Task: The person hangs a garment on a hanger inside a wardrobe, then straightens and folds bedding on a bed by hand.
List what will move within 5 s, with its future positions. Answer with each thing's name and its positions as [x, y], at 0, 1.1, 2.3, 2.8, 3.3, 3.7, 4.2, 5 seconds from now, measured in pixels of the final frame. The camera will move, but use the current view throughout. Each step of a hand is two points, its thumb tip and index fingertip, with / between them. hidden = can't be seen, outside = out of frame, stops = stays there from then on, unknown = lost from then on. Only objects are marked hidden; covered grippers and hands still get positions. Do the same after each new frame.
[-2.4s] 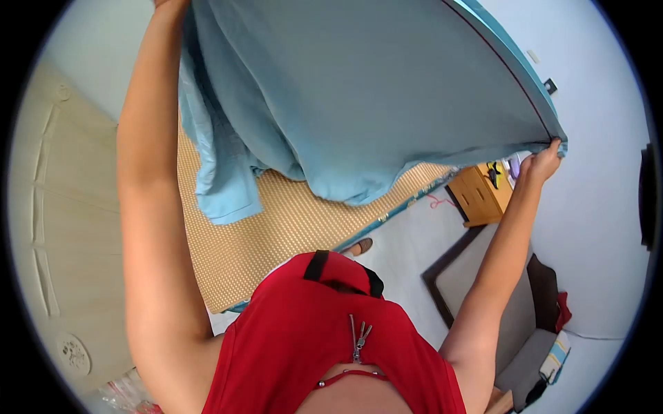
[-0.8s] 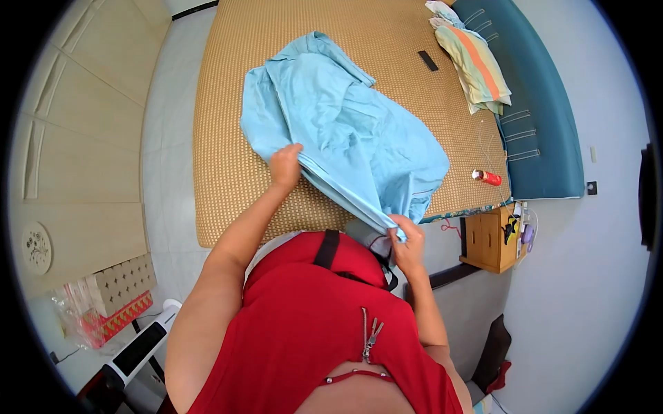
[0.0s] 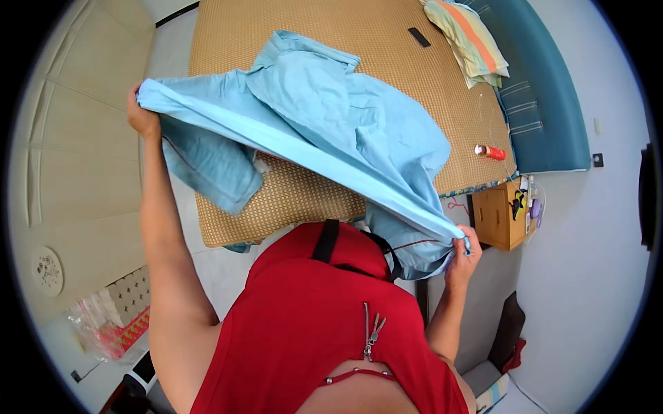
light blue duvet cover: [326, 129] [318, 139] [333, 138] [330, 135] [328, 135] [289, 133] [300, 131] [309, 137]
left hand: [147, 94]/[144, 85] [322, 187]/[321, 160] [303, 162]/[311, 152] [299, 132]/[304, 126] [285, 156]/[287, 143] [345, 172]/[350, 167] [307, 158]/[310, 150] [269, 164]/[272, 155]
right hand: [455, 235]/[453, 231] [446, 226]/[444, 222] [446, 240]/[444, 238] [459, 238]/[457, 236] [529, 179]/[531, 169] [356, 174]/[359, 143] [364, 186]/[371, 186] [405, 196]/[413, 201]

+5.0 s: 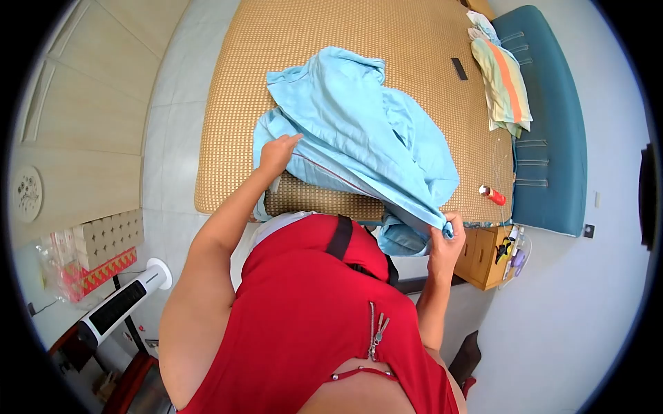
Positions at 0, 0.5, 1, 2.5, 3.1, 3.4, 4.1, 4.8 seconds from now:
light blue duvet cover: [352, 135] [367, 140] [367, 144] [364, 131] [364, 141] [357, 139] [359, 143] [364, 142]
left hand: [295, 147]/[300, 139] [318, 144]/[320, 141] [287, 55]/[287, 54] [371, 183]/[376, 176] [273, 139]/[275, 136] [275, 143]/[280, 140] [286, 144]/[270, 132] [278, 133]/[281, 132]
right hand: [433, 219]/[439, 226] [439, 232]/[446, 237] [441, 219]/[449, 225] [397, 193]/[403, 189] [412, 192]/[418, 196] [407, 198]/[415, 203] [379, 230]/[376, 219] [377, 228]/[374, 216]

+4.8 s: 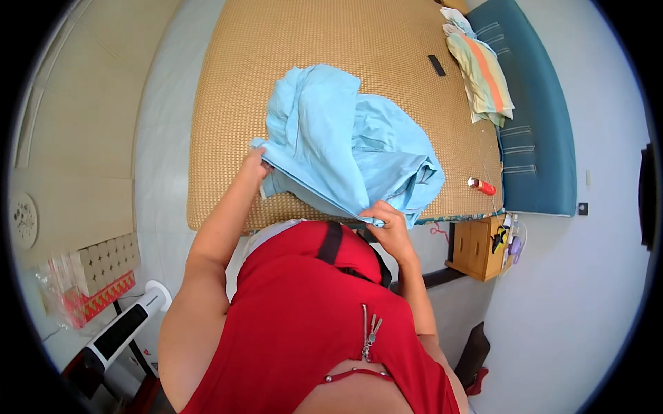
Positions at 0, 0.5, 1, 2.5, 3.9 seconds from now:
light blue duvet cover: [347, 145] [379, 150] [388, 153] [399, 136] [395, 162]
left hand: [263, 145]/[266, 143] [342, 67]/[348, 63] [390, 143]/[396, 140] [323, 99]/[323, 89] [253, 192]/[258, 179]
right hand: [367, 226]/[363, 215] [352, 197]/[348, 189] [414, 164]/[427, 143] [529, 105]/[521, 96] [575, 188]/[575, 186]

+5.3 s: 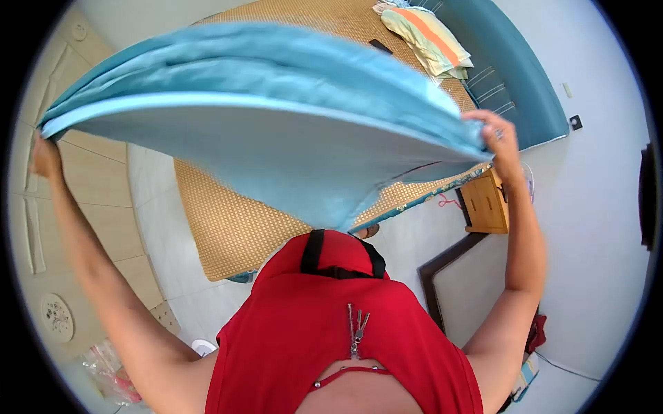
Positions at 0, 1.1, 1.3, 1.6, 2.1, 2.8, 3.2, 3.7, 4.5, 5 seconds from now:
light blue duvet cover: [290, 124] [247, 210] [271, 197] [278, 186] outside [283, 133] [272, 131] [284, 137] [284, 195] [281, 179]
left hand: [50, 134]/[45, 129] [188, 338]/[184, 337] [280, 337]/[278, 332] [224, 271]/[220, 269] unknown
right hand: [485, 128]/[467, 121] [404, 193]/[404, 188] [430, 201]/[429, 197] [378, 145]/[380, 145] outside [392, 180]/[385, 177] [310, 183]/[303, 176] [322, 181]/[320, 184] [332, 159]/[329, 157] [297, 133]/[286, 129]

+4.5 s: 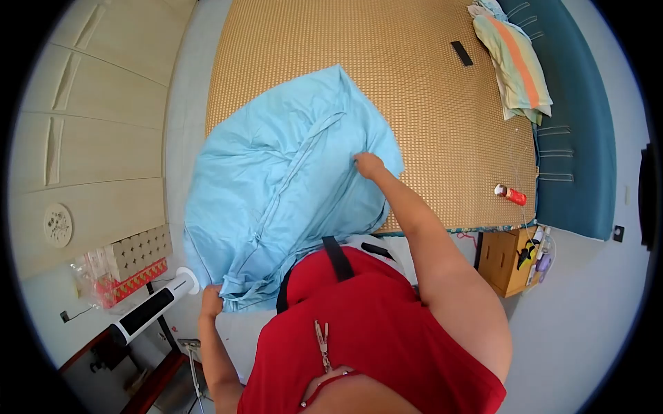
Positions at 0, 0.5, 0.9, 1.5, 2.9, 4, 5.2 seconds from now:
light blue duvet cover: [290, 186] [295, 167] [297, 168] [302, 161] [308, 170] [334, 174] [333, 166]
left hand: [220, 298]/[225, 292] [233, 299]/[240, 289] [231, 295]/[238, 288] [169, 280]/[167, 276] [189, 268]/[186, 261] [200, 256]/[198, 253] [214, 258]/[210, 252]
right hand: [356, 164]/[354, 160] [331, 122]/[322, 113] [342, 128]/[335, 126] [431, 129]/[430, 125] [404, 115]/[401, 107] [434, 216]/[427, 217] [378, 177]/[375, 173]

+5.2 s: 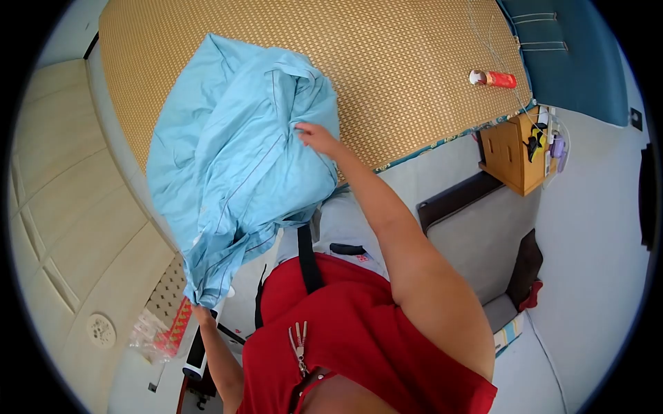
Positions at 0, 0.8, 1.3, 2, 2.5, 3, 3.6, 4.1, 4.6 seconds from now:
light blue duvet cover: [249, 150] [243, 147] [255, 159] [256, 145] [259, 147] [259, 145] [259, 145] [256, 171] [248, 171]
right hand: [303, 134]/[298, 131] [320, 132]/[320, 125] [403, 134]/[408, 131] [365, 77]/[360, 70] [381, 106]/[395, 102] [376, 109]/[381, 103] [376, 107]/[381, 106] [382, 123]/[393, 109] [384, 126]/[388, 110]

